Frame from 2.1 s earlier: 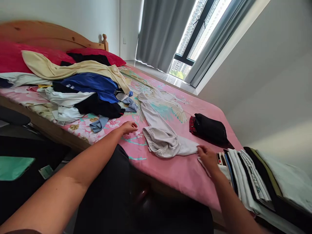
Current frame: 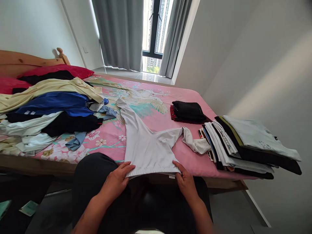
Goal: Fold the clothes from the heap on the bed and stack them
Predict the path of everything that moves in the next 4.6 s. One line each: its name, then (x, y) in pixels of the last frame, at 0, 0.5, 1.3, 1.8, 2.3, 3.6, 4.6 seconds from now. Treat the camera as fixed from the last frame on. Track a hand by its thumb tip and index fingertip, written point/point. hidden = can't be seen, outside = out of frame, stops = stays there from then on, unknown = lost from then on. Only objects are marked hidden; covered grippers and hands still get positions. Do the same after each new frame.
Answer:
light grey sweatpants: (150, 148) (151, 151) (149, 133) (139, 140) (114, 167) (127, 164) (120, 170)
left hand: (124, 179)/(135, 168) (126, 180)/(137, 170) (126, 142)/(129, 139) (106, 114)/(111, 123) (105, 119)/(122, 143) (117, 129)/(126, 138) (127, 140)/(130, 151)
right hand: (177, 173)/(174, 161) (176, 181)/(173, 169) (184, 144)/(180, 138) (173, 159)/(172, 163) (116, 166)/(113, 161) (126, 148)/(131, 135) (133, 162)/(121, 165)

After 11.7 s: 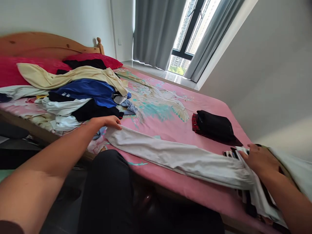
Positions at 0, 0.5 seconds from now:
right hand: (239, 149)/(247, 147) (149, 148)/(146, 146)

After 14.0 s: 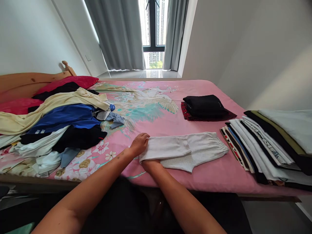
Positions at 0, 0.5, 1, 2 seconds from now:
light grey sweatpants: (183, 150) (181, 151) (181, 150) (176, 149)
left hand: (147, 139)/(151, 137) (153, 147)/(151, 138) (152, 152)/(153, 140) (188, 180)/(192, 171)
right hand: (141, 155)/(138, 150) (139, 154)/(138, 148) (145, 166)/(144, 166) (181, 140)/(183, 143)

